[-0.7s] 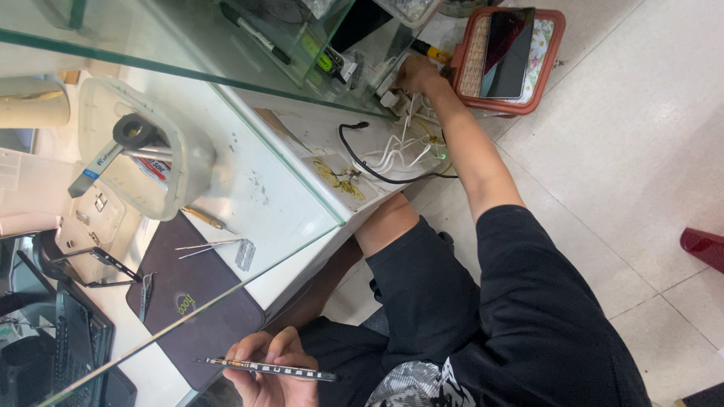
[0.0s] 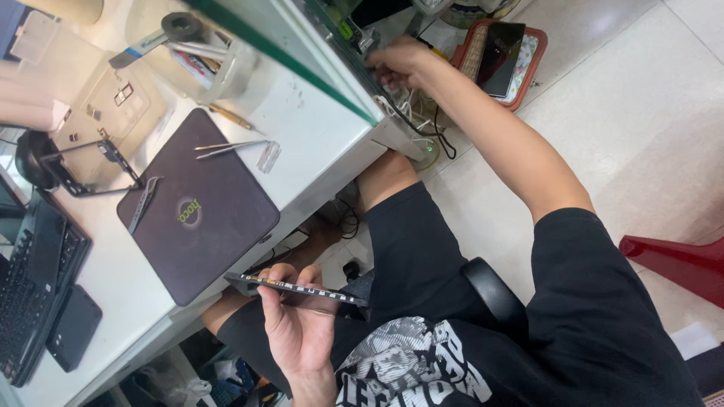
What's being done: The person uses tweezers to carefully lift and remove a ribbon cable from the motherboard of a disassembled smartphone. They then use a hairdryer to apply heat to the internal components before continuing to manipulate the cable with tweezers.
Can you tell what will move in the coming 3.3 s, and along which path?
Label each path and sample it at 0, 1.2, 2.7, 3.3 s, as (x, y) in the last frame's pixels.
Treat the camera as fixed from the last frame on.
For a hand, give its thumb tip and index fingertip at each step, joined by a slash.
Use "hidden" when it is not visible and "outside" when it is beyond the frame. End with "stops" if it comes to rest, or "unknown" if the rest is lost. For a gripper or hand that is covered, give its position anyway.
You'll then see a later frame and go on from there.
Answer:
disassembled black smartphone: (297, 291) (269, 274) (295, 281) (302, 281)
black charging cable: (424, 132) (420, 194) (417, 192) (413, 189)
left hand: (256, 289)/(263, 281) (227, 269)/(238, 265) (269, 284)/(273, 276) (281, 278)/(289, 270)
right hand: (360, 55)/(364, 63) (336, 284)/(325, 273) (349, 301)/(333, 262) (353, 278)/(339, 262)

